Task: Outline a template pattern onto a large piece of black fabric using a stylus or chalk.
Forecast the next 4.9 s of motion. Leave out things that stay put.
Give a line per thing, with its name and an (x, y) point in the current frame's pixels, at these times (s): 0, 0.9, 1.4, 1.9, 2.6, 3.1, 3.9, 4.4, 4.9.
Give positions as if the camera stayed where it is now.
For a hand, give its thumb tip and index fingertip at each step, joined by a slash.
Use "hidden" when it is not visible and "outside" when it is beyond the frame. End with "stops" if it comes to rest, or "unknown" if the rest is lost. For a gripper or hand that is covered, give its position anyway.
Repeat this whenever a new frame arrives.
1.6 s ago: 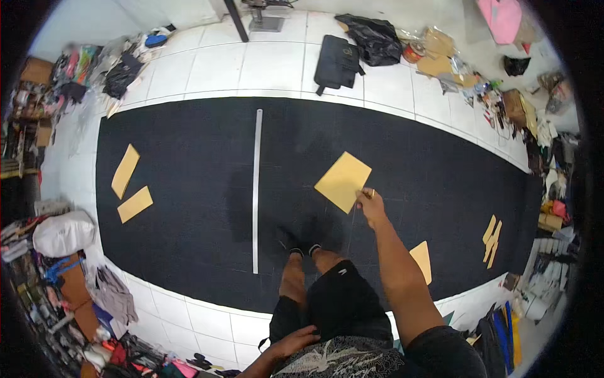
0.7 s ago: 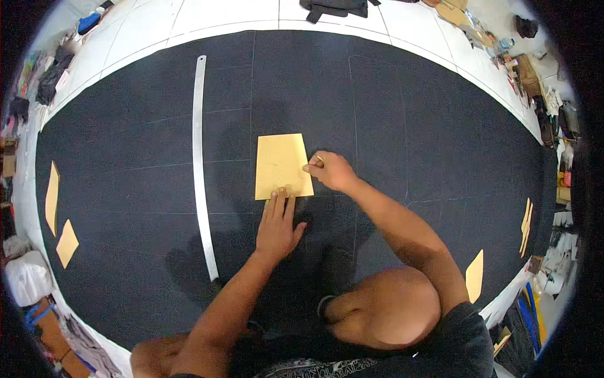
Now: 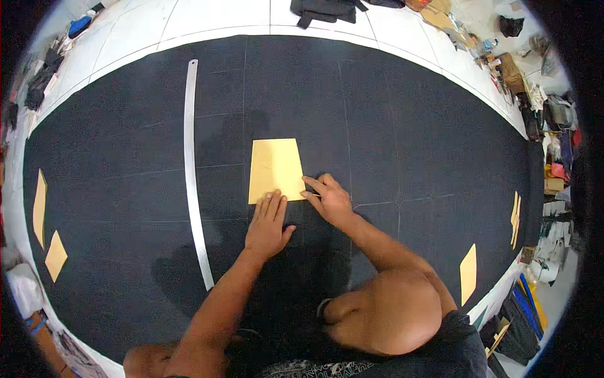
yellow trapezoid cardboard template: (276, 171) (277, 169) (277, 169) (277, 170) (277, 171) (278, 172) (282, 111) (282, 115) (287, 63)
thin yellow marking stick: (316, 196) (317, 195) (318, 194) (319, 194) (317, 185) (319, 178) (316, 116) (311, 113) (318, 66)
right hand: (305, 195)/(306, 179) (306, 194)/(307, 179) (306, 195)/(307, 179) (304, 196)/(307, 180) (294, 192)/(307, 186) (297, 186)/(306, 187) (303, 122)/(310, 121) (303, 126)/(310, 115) (306, 68)/(311, 63)

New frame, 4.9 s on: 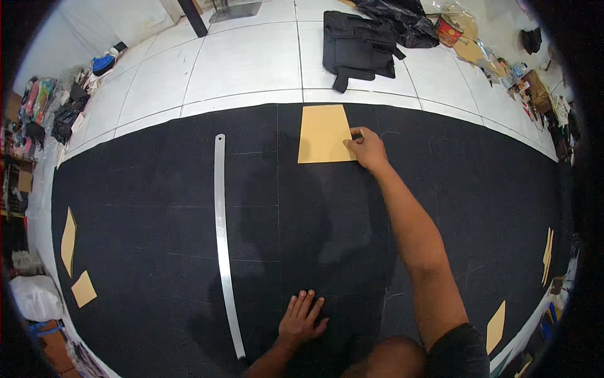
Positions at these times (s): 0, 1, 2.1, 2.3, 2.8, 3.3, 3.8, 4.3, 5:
yellow trapezoid cardboard template: (325, 134) (310, 264) stops
thin yellow marking stick: (358, 138) (346, 266) (350, 268) (350, 269) (350, 268) (352, 267) (351, 267) (330, 273) (298, 281)
left hand: (326, 320)/(320, 299) (325, 312)/(315, 287) (325, 313)/(312, 287) (325, 312)/(311, 287) (326, 312)/(319, 285) (329, 311)/(319, 284) (328, 311)/(318, 285) (336, 308)/(324, 280) (337, 314)/(322, 281)
right hand: (345, 141)/(350, 132) (333, 272)/(339, 256) (337, 276)/(340, 254) (336, 276)/(339, 254) (337, 276)/(339, 254) (339, 275)/(340, 254) (337, 275)/(340, 253) (415, 218)/(402, 217) (299, 282)/(298, 276)

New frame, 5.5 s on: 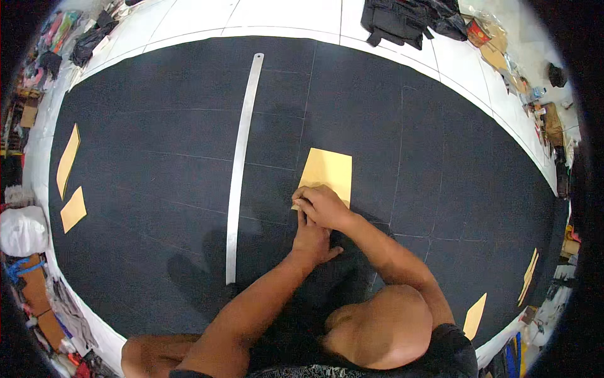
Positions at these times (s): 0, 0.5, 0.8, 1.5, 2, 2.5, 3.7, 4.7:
thin yellow marking stick: (295, 204) (300, 187) (302, 177) (317, 146) (344, 154) (354, 159) hidden (392, 208)
left hand: (337, 250)/(332, 209) (338, 251)/(331, 211) (343, 243)/(334, 206) (325, 212)/(329, 192) (325, 205)/(332, 181) (325, 197)/(331, 177) (327, 209)/(343, 174) (326, 200)/(331, 164)
right hand: (297, 201)/(298, 198) (305, 174)/(306, 170) (304, 176)/(306, 172) (319, 146)/(320, 142) (346, 155)/(347, 152) (352, 160)/(350, 154) (353, 206)/(350, 199) (392, 207)/(387, 198)

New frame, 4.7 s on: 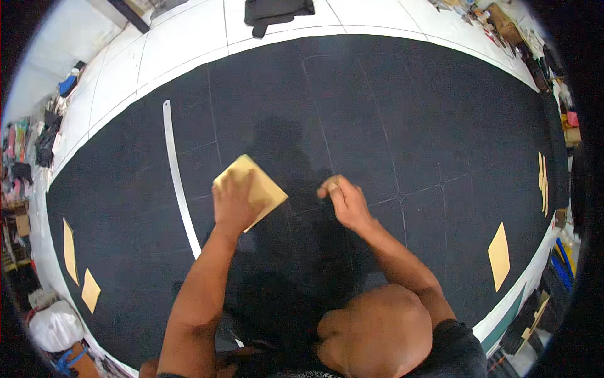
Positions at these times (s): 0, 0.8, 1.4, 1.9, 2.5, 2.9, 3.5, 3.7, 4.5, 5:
yellow trapezoid cardboard template: (249, 192) (306, 172) (307, 178) stops
thin yellow marking stick: (331, 187) (334, 205) (332, 210) (334, 211) (335, 209) (335, 206) (326, 275) stops
left hand: (269, 204)/(259, 170) (284, 189)/(275, 167) (292, 198)/(279, 170) unknown
right hand: (330, 186)/(323, 179) (329, 207)/(335, 195) (330, 209)/(331, 198) (330, 210)/(331, 198) (333, 208)/(333, 198) (333, 206)/(333, 196) (316, 274)/(320, 270) stops

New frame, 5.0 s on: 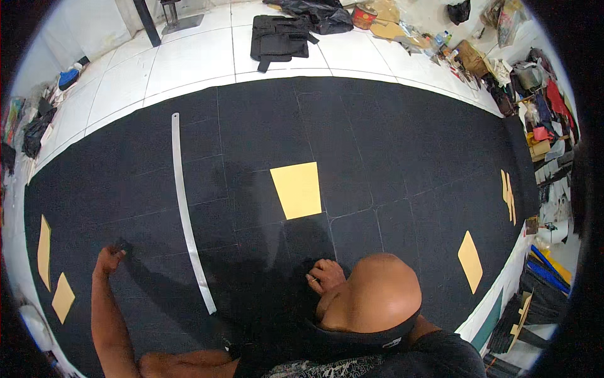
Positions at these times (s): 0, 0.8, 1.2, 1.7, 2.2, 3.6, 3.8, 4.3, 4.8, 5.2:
thin yellow marking stick: (313, 280) (316, 278) (315, 277) (314, 278) (311, 220) (322, 202) (319, 206) (322, 204) (298, 216) (307, 206)
right hand: (308, 278)/(312, 275) (309, 277)/(312, 275) (308, 277)/(312, 275) (308, 277)/(311, 275) (307, 222)/(310, 209) (317, 201)/(322, 183) (312, 207)/(324, 191) (316, 205)/(322, 188) (291, 219)/(299, 202) (299, 212)/(309, 192)

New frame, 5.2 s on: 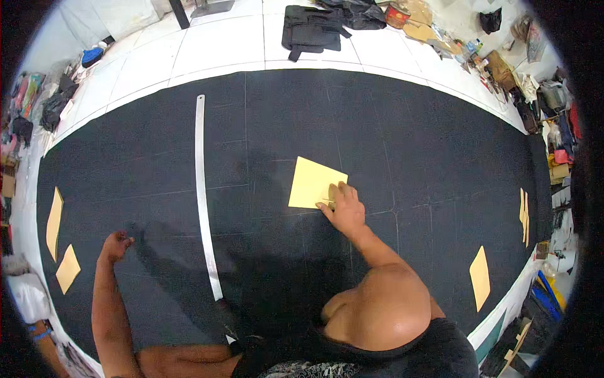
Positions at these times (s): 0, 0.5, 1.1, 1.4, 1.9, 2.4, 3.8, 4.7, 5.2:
thin yellow marking stick: (327, 201) (329, 200) (335, 191) (337, 192) (336, 197) (336, 198) (341, 200) (317, 215) (320, 215)
right hand: (319, 206)/(331, 187) (321, 206)/(332, 188) (328, 193)/(344, 184) (330, 198)/(341, 179) (329, 204)/(340, 186) (329, 205)/(339, 186) (332, 208)/(340, 188) (310, 217)/(321, 195) (313, 216)/(324, 195)

